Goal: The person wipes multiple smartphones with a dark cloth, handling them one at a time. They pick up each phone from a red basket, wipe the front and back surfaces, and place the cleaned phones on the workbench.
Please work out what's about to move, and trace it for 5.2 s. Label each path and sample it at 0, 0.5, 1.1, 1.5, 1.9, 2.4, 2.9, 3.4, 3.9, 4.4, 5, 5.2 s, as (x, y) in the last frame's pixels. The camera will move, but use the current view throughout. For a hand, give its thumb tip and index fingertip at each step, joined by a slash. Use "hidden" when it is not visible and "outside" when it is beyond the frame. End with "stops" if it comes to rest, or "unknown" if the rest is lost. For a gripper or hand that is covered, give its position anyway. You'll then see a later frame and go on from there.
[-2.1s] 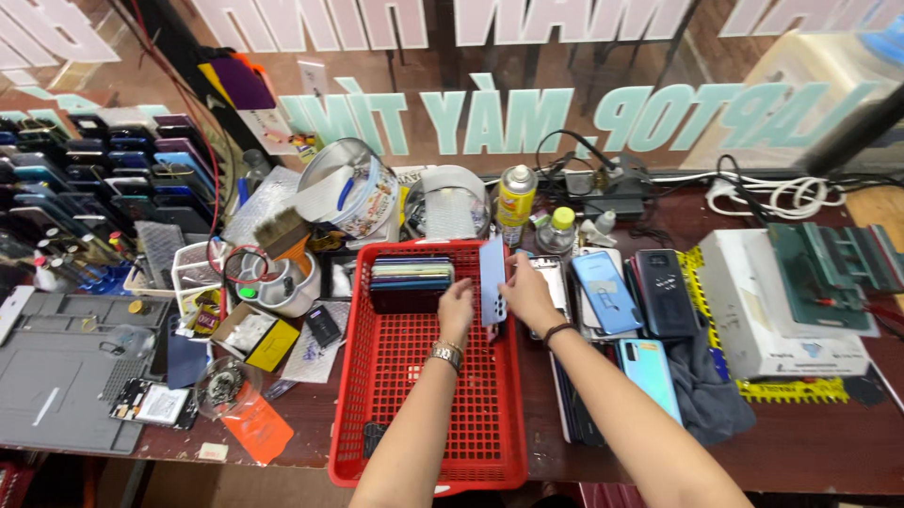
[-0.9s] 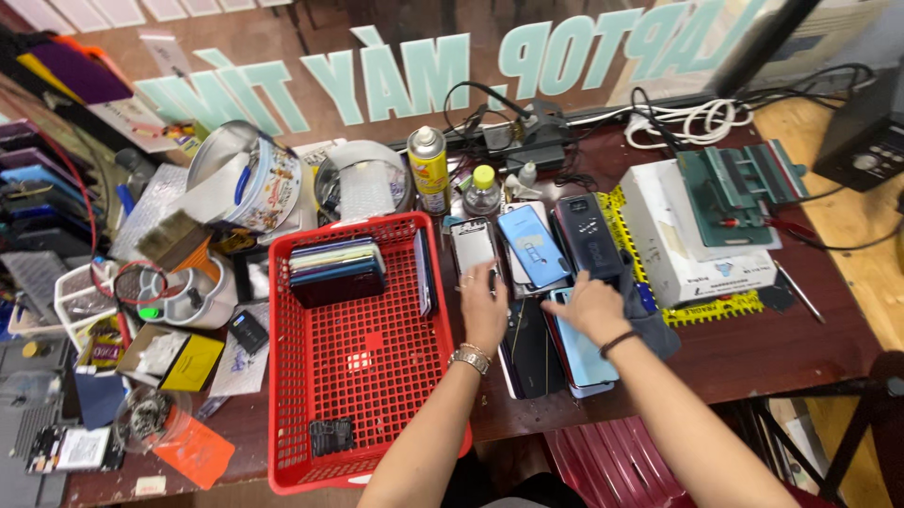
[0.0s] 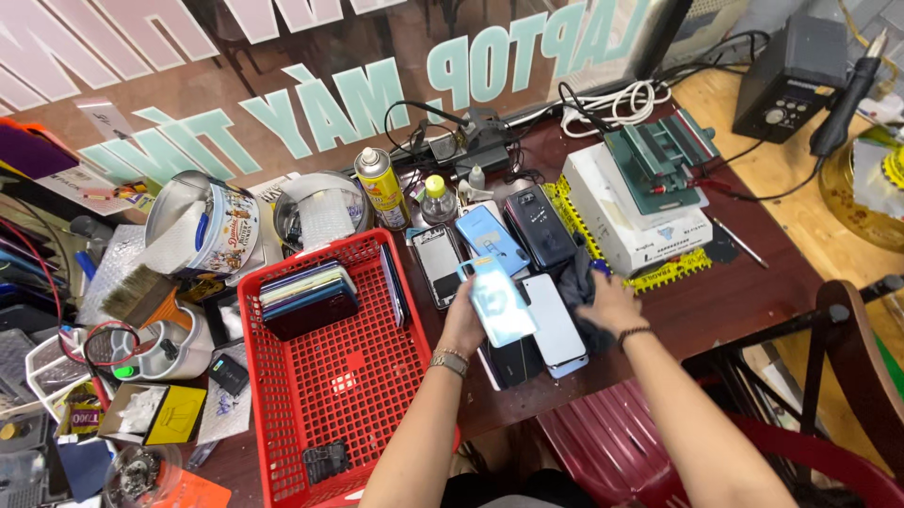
dark gray cloth: (585, 296) (519, 286) (508, 239) (509, 255) (580, 281) (599, 288) (599, 288) (599, 288) (599, 288) (599, 288) (599, 288) (594, 281)
iridescent turquoise phone back cover: (499, 301) (503, 282) (496, 278) (491, 276) (487, 274) (375, 266) (391, 281) (388, 280) stops
left hand: (472, 274)/(500, 272) (468, 257)/(504, 250) (469, 247)/(504, 246) (478, 251)/(507, 242) (478, 261)/(474, 251) (403, 257)/(397, 257) (406, 273)/(395, 269) (393, 273)/(371, 273) (514, 299)/(507, 295) (513, 295)/(510, 290) (465, 285)/(468, 283) (472, 287)/(472, 280)
right hand: (580, 308)/(593, 269) (526, 293)/(529, 263) (505, 254)/(508, 232) (508, 261)/(517, 234) (553, 277)/(567, 248) (401, 292)/(400, 281) (446, 280)/(442, 274) (482, 259)/(483, 253) (517, 326)/(556, 277) (517, 321)/(544, 275) (515, 319)/(547, 280) (556, 305)/(564, 269)

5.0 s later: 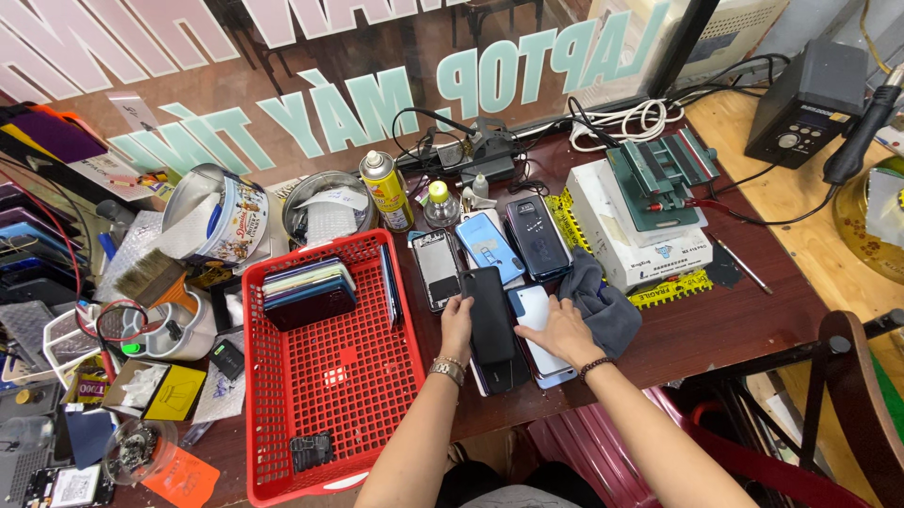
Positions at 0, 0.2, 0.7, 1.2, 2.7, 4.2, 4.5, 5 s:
dark gray cloth: (602, 302) (599, 297) (580, 299) (579, 264) (598, 296) stops
black phone back cover: (489, 315) (489, 310) (508, 300) (541, 305) (350, 293) (308, 311) stops
left hand: (473, 292)/(476, 291) (479, 295)/(480, 288) (489, 284)/(496, 275) (510, 275)/(536, 273) (346, 296)/(338, 291) (464, 277)/(460, 267) (505, 287)/(505, 283) (502, 310)/(494, 309)
right hand: (520, 330)/(555, 294) (563, 319)/(573, 283) (593, 285)/(590, 273) (563, 260)/(566, 239) (404, 286)/(397, 277) (511, 267)/(513, 264) (546, 283)/(553, 282) (518, 341)/(546, 308)

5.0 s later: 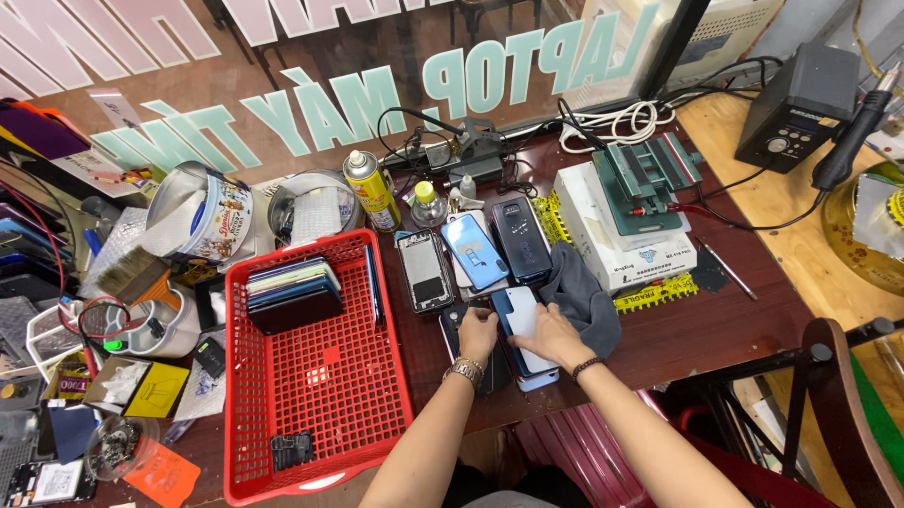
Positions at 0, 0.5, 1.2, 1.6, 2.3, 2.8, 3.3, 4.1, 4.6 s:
dark gray cloth: (583, 299) (566, 287) (560, 291) (566, 269) (567, 319) (566, 319) (566, 319) (566, 319) (559, 297)
white phone back cover: (528, 329) (493, 312) (535, 312) (542, 311) (485, 290) (367, 282) (368, 285) (391, 284) (369, 284)
left hand: (495, 311)/(488, 311) (483, 295)/(500, 288) (512, 278)/(537, 283) (526, 283)/(543, 283) (491, 272)/(479, 264) (405, 270)/(390, 270) (405, 273)/(391, 274) (419, 278)/(404, 281) (447, 273)/(446, 268)
right hand: (510, 343)/(539, 311) (551, 318)/(564, 274) (541, 285)/(545, 258) (553, 259)/(560, 239) (530, 283)/(533, 274) (401, 290)/(404, 280) (413, 263)/(413, 257) (458, 277)/(456, 272) (535, 287)/(544, 269)

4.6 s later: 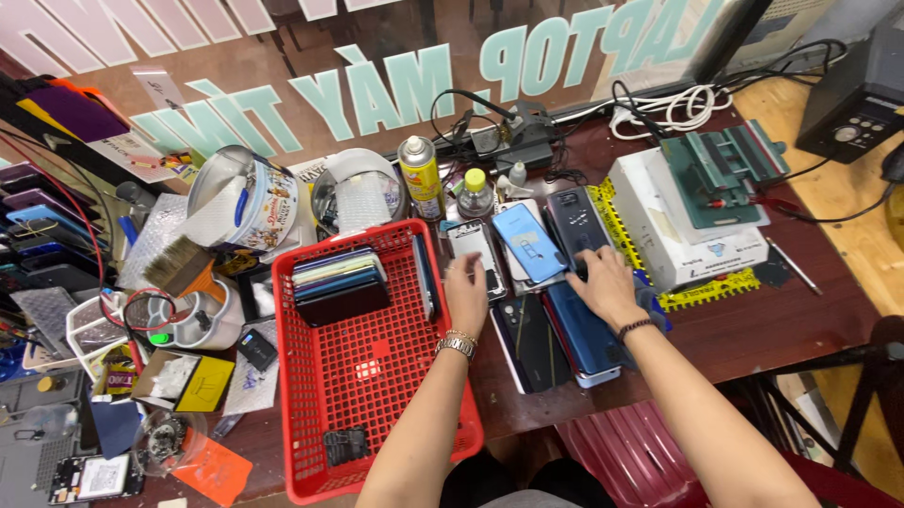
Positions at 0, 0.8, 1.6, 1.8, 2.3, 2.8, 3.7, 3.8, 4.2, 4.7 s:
dark gray cloth: (621, 292) (684, 331) (684, 331) (684, 331) (684, 331) (684, 331) (626, 309) (623, 291) (626, 247) (604, 244)
dark blue phone back cover: (583, 332) (569, 321) (552, 307) (564, 270) (547, 259) (577, 249) (538, 276) (547, 278) (597, 294) (582, 281)
dark gray phone back cover: hidden hidden hidden hidden (524, 253) (507, 275) (513, 299) stops
left hand: (478, 262)/(475, 257) (547, 313)/(521, 311) (516, 286)/(515, 283) (472, 251)/(500, 251) (496, 249)/(511, 239) (482, 261)/(487, 252) (490, 249)/(513, 247) (498, 249)/(524, 245) (546, 263)/(561, 257) (538, 237)/(557, 231)
right hand: (566, 277)/(576, 259) (561, 317)/(571, 308) (548, 272)/(540, 252) (570, 255)/(561, 240) (544, 279)/(531, 270) (568, 271)/(557, 260) (596, 296)/(591, 259) (589, 281)/(585, 243) (582, 244)/(591, 213) (561, 258)/(571, 217)

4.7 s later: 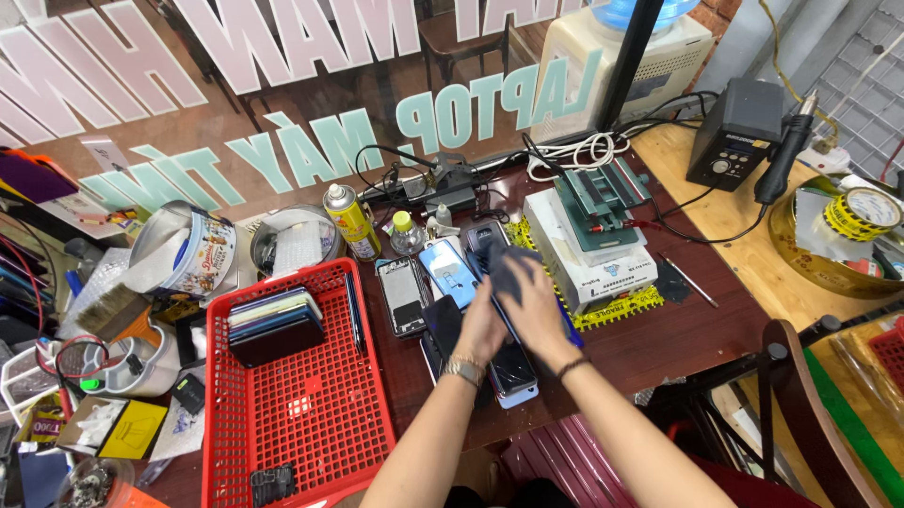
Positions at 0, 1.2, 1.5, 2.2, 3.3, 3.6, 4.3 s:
dark gray cloth: (511, 275) (556, 339) (556, 339) (556, 339) (550, 330) (545, 321) (540, 307)
dark blue phone back cover: (501, 310) (285, 344) (277, 354) (283, 347) stops
dark gray phone back cover: (444, 325) (444, 325) (444, 325) (444, 325) (457, 301) (472, 306) (503, 303)
left hand: (484, 277)/(504, 270) (318, 349)/(307, 349) (328, 365)/(313, 364) (388, 313)/(391, 307) (464, 310)/(464, 296) (479, 305)/(484, 296) (482, 288)/(507, 288)
right hand: (503, 294)/(509, 256) (358, 329)/(346, 320) (352, 340)/(340, 336) (392, 301)/(391, 295) (531, 359)/(537, 321) (544, 312)/(551, 297) (535, 303)/(541, 282)

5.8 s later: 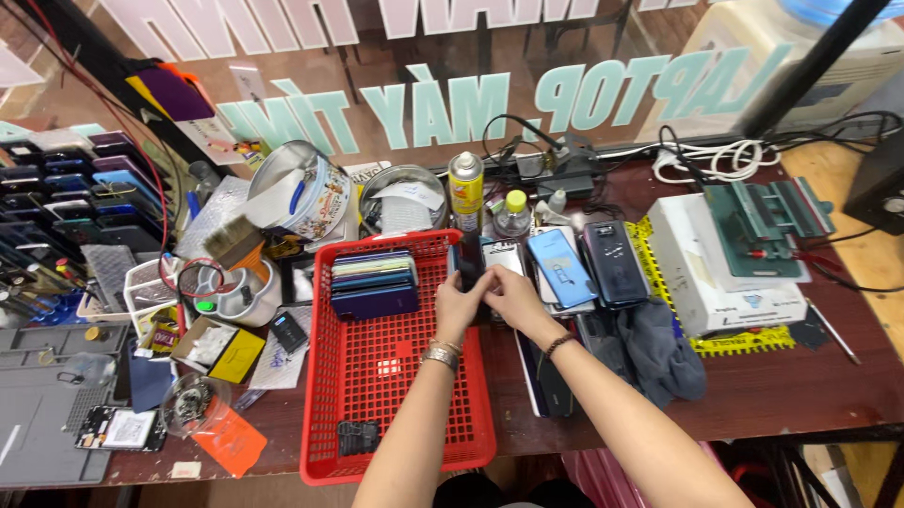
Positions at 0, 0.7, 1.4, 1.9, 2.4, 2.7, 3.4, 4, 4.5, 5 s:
dark gray cloth: (661, 353) (661, 353) (661, 353) (661, 353) (638, 338) (634, 317) (617, 254) (621, 291) (654, 351) (654, 351)
dark gray phone back cover: (470, 265) (469, 292) (458, 285) (458, 285) (458, 285) (458, 285) (458, 285) (458, 285) (458, 285) hidden
light blue phone back cover with sticker: (562, 268) (562, 268) (567, 268) (557, 262) (585, 290) (594, 295) (621, 331) (594, 291) (591, 305) (464, 255)
left hand: (490, 276)/(468, 271) (480, 286)/(463, 285) (494, 283)/(471, 264) (526, 285)/(519, 274) (551, 290)/(553, 275) (557, 288)/(563, 275) (588, 307)/(595, 289) (543, 274)/(566, 271) (547, 305)/(554, 287) (463, 245)/(444, 239)
right hand: (479, 292)/(483, 281) (504, 302)/(500, 294) (557, 307)/(587, 272) (533, 302)/(562, 269) (612, 364)/(622, 329) (615, 321)/(624, 295) (593, 271)/(608, 249) (597, 317)/(601, 294) (599, 284)/(592, 257) (479, 274)/(483, 265)

